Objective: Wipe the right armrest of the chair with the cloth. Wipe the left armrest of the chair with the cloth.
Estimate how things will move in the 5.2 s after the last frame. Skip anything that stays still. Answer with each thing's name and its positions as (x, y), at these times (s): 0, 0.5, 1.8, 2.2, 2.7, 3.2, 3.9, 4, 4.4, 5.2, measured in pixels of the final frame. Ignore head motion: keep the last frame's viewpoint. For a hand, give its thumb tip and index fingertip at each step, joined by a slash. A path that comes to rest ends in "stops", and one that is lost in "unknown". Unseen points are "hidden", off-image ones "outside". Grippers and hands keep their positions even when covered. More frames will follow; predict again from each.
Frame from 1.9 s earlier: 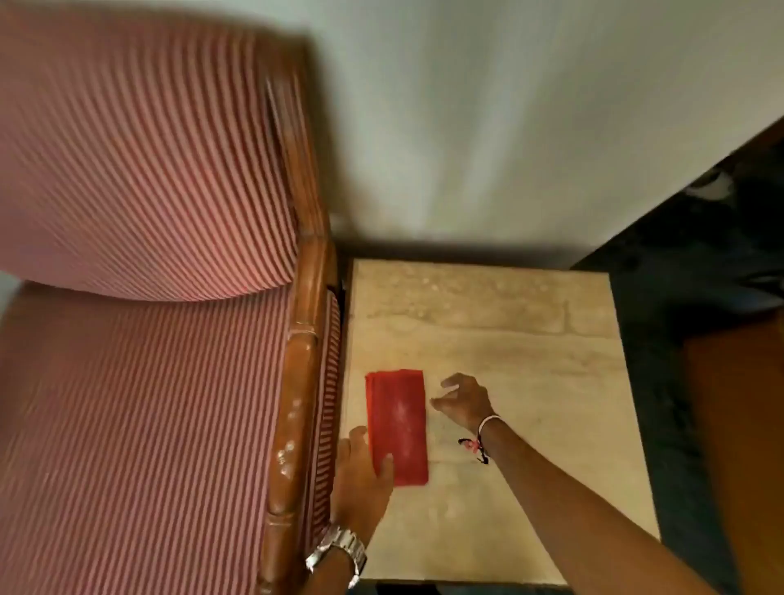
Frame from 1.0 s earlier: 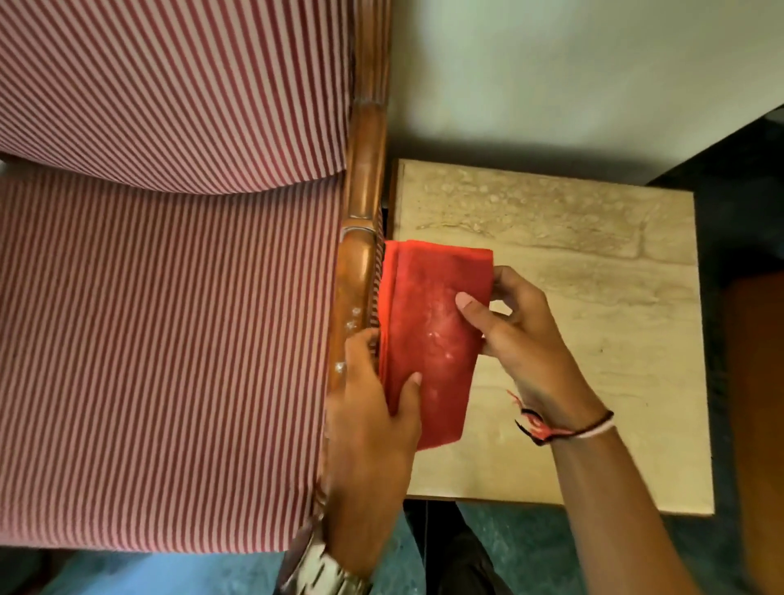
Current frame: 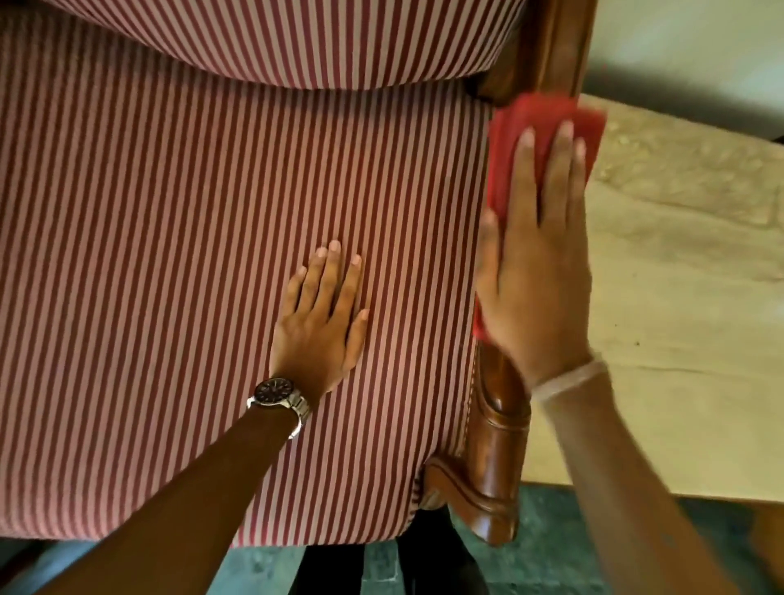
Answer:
folded red cloth: (534, 215) (536, 217) (543, 129) (520, 290) (544, 136) (522, 133) outside outside outside outside
left hand: (359, 308)/(345, 259) (356, 305)/(343, 256) (356, 307)/(345, 259) (356, 307)/(345, 258) (428, 238)/(435, 243) (484, 193)/(465, 167) unknown
right hand: (495, 214)/(538, 143) (497, 214)/(540, 143) (517, 134)/(553, 42) (478, 285)/(516, 203) (627, 120)/(626, 117) (550, 93)/(560, 60) outside outside outside (63, 261)/(92, 201)

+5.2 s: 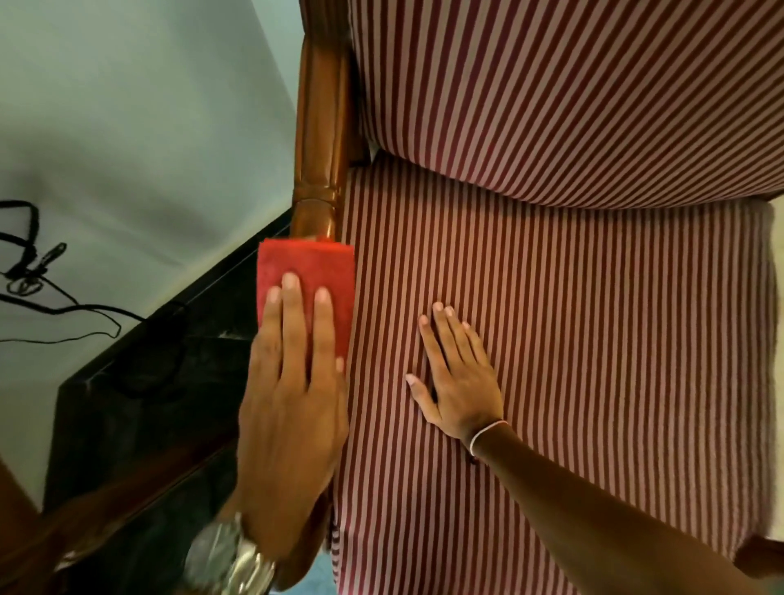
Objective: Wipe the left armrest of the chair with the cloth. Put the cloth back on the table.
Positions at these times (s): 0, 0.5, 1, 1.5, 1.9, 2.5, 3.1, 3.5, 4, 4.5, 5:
folded red cloth: (301, 343) (303, 370) (302, 389) (304, 343) (318, 142) (317, 176) (311, 219) (305, 336) (357, 341) outside outside
left hand: (339, 362)/(311, 298) (344, 399)/(321, 333) (344, 405)/(319, 342) (341, 362)/(314, 300) (348, 166)/(325, 86) (342, 217)/(324, 142) (344, 250)/(317, 184) (310, 378)/(242, 313) (327, 426)/(292, 368) outside outside
right hand: (411, 365)/(429, 313) (411, 364)/(430, 312) (411, 365)/(429, 311) (411, 365)/(430, 311) (410, 366)/(429, 312) (411, 365)/(429, 314) (409, 368)/(429, 315) (399, 314)/(393, 301) (381, 280)/(383, 249) outside outside

